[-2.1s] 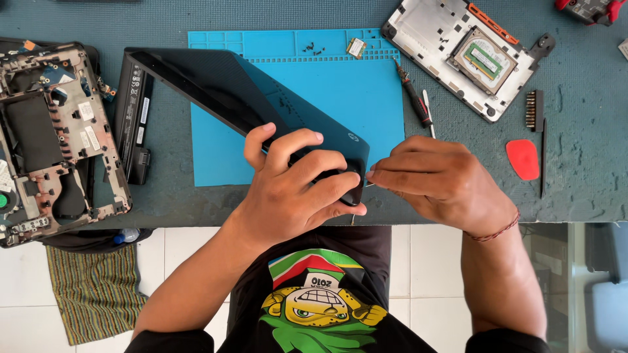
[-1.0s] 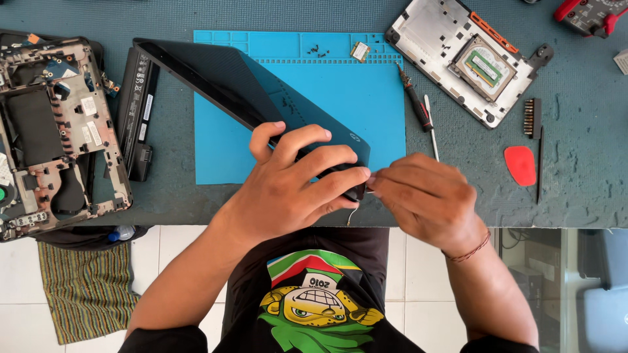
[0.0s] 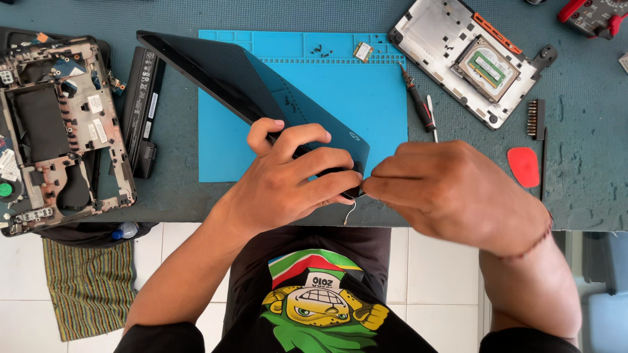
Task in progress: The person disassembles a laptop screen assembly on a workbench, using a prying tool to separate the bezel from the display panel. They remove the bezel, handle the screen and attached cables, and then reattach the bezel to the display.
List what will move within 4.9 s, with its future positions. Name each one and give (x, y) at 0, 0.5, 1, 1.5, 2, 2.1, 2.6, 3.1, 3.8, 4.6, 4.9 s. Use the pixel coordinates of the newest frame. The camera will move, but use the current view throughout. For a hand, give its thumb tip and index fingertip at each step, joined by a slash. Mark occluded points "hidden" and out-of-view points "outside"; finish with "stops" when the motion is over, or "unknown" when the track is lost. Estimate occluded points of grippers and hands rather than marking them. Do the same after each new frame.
black laptop screen assembly: (256, 101) (251, 101) (254, 102) (252, 103) (251, 101) (253, 99) (254, 100) (258, 107) (271, 113) (262, 137) (264, 134)
thin black-handled prying tool: (403, 203) (421, 212) (417, 198) (414, 185) (410, 173) (413, 173) (370, 182) hidden hidden hidden (511, 301)
left hand: (359, 180)/(354, 179) (358, 181)/(354, 177) (361, 184)/(357, 176) (358, 182)/(350, 182) (351, 184)/(343, 184) (352, 183)/(345, 181) (356, 185)/(347, 184) (344, 187)/(337, 157) (380, 167)/(364, 157) (368, 186)/(351, 182) (373, 184)/(361, 175)
right hand: (376, 182)/(372, 190) (377, 206)/(367, 191) (378, 187)/(371, 188) (386, 180)/(383, 195) (371, 176)/(369, 176) (374, 174)/(370, 173) (374, 176)/(370, 173) (394, 204)/(379, 190) (427, 201)/(416, 171) (471, 210)/(484, 235) (407, 209)/(418, 207)

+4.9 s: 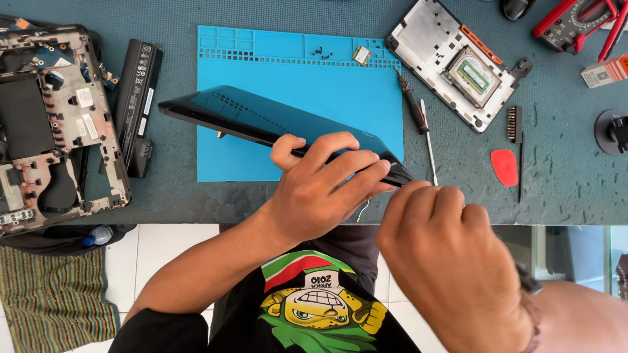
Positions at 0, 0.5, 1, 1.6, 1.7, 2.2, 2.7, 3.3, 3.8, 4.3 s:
black laptop screen assembly: (286, 127) (287, 124) (287, 122) (286, 125) (285, 123) (280, 127) (277, 124) (289, 121) (282, 133) (284, 141)
thin black-handled prying tool: (526, 280) (554, 256) (580, 233) hidden hidden hidden hidden hidden (413, 158) hidden
left hand: (394, 177)/(382, 168) (396, 173)/(381, 163) (357, 153)/(347, 142) (351, 154)/(346, 152) (351, 154)/(345, 152) (326, 165)/(317, 127) (329, 159)/(318, 132) (276, 129)/(253, 103) (283, 144)/(271, 119) (282, 153)/(272, 131)
right hand: (424, 201)/(433, 199) (440, 182)/(471, 201) (457, 197)/(448, 212) (442, 177)/(474, 196) (418, 182)/(468, 190) (421, 194)/(404, 189) (422, 191)/(424, 206) (406, 153)/(423, 172) (432, 148)/(397, 147) (411, 162)/(381, 150)

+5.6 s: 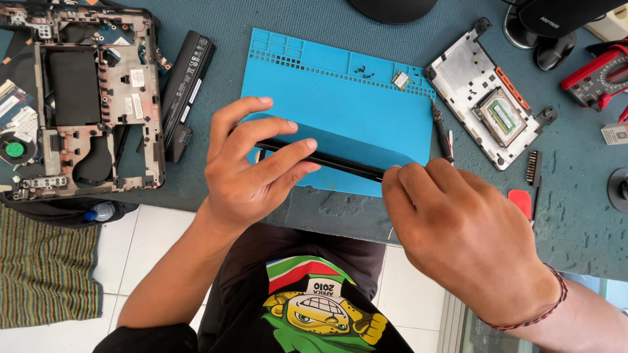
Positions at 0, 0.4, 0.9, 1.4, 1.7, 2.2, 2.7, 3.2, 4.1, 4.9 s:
black laptop screen assembly: (343, 157) (335, 153) (325, 157) (327, 157) (317, 152) (301, 150) (307, 152) (283, 138) (341, 165) (343, 147)
left hand: (312, 164)/(315, 145) (325, 163)/(326, 146) (316, 172)/(315, 154) (291, 164)/(278, 139) (299, 167)/(287, 152) (296, 157)/(285, 153) (291, 166)/(278, 148) (276, 144)/(260, 118) (274, 155)/(251, 148) (324, 149)/(336, 156)
right hand: (426, 183)/(405, 186) (408, 159)/(394, 175) (406, 171)/(408, 191) (366, 171)/(395, 191) (377, 174)/(354, 171) (356, 177)/(347, 190) (329, 159)/(379, 158) (345, 137)/(333, 165) (267, 148)/(321, 148) (430, 167)/(432, 168)

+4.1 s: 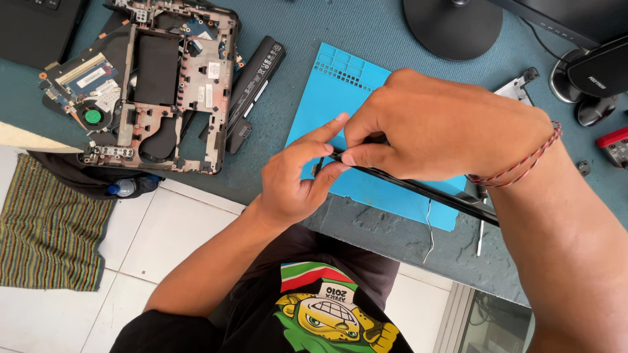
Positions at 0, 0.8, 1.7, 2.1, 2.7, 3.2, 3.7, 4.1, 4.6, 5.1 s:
black laptop screen assembly: (410, 182) (414, 166) (405, 179) (412, 175) (440, 178) (502, 197) (484, 208) (498, 202) (439, 181) (410, 157)
thin black-handled prying tool: hidden hidden hidden (497, 221) (545, 250) (596, 282) (571, 294) (570, 288) (508, 268) (489, 226)
left hand: (344, 162)/(328, 153) (396, 165)/(406, 174) (428, 199)/(426, 213) (478, 224)/(474, 224) (470, 198)/(468, 215) (494, 199)/(463, 185) (494, 224)/(496, 215) (509, 210)/(524, 203) (427, 227)/(436, 240) (416, 202)/(430, 207)
right hand: (346, 155)/(401, 164) (485, 199)/(483, 201) (472, 224)/(490, 238) (474, 227)/(505, 231) (542, 241)/(550, 239) (585, 234)/(585, 232) (552, 250)/(558, 241) (557, 244)/(559, 239) (510, 222)/(498, 226) (484, 183)/(480, 188)

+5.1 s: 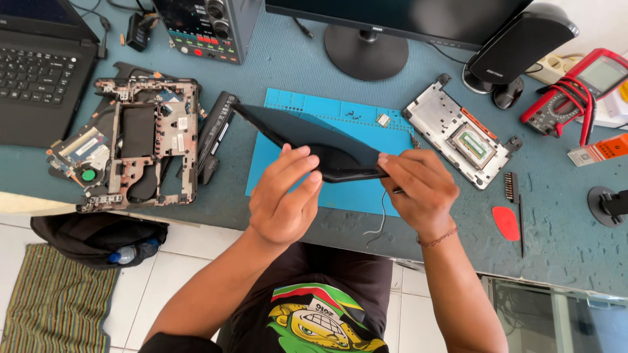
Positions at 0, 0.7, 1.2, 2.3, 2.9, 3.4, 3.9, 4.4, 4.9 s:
black laptop screen assembly: (314, 147) (333, 143) (334, 142) (336, 141) (330, 136) (321, 134) (321, 135) stops
left hand: (320, 175)/(324, 173) (350, 173)/(360, 175) (349, 171)/(359, 174) (346, 173)/(353, 176) (344, 166)/(365, 164) (329, 150)/(339, 159) (319, 154)/(350, 164) (316, 151)/(335, 157) (314, 155)/(340, 163)
right hand: (385, 159)/(380, 162) (418, 183)/(417, 175) (417, 187)/(405, 186) (421, 183)/(410, 182) (417, 175)/(404, 180) (408, 169)/(393, 173) (398, 181)/(396, 187) (415, 166)/(404, 175) (407, 175)/(401, 182)

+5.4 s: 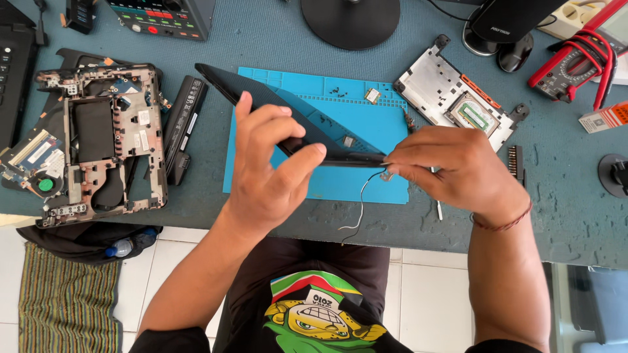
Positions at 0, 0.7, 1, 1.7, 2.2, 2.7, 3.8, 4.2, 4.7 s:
black laptop screen assembly: (294, 120) (343, 114) (381, 113) (348, 133) (345, 117) (387, 143) (397, 157) (379, 156) (367, 157)
thin black-handled prying tool: hidden (445, 190) (462, 186) (444, 147) (423, 125) (388, 172) hidden hidden hidden
left hand: (295, 137)/(319, 149) (398, 149)/(427, 146) (271, 87)/(236, 54) (272, 137)/(285, 122) (273, 133)/(298, 103) (336, 165)/(364, 156) (410, 178)/(394, 169) (396, 171)/(369, 148) (392, 182)/(357, 141)
right hand: (392, 171)/(389, 167) (418, 166)/(426, 166) (442, 165)/(452, 179) (417, 143)/(429, 130) (394, 122)/(411, 121) (381, 133)/(393, 151) (493, 194)/(462, 194) (480, 180)/(441, 187) (468, 184)/(427, 189)

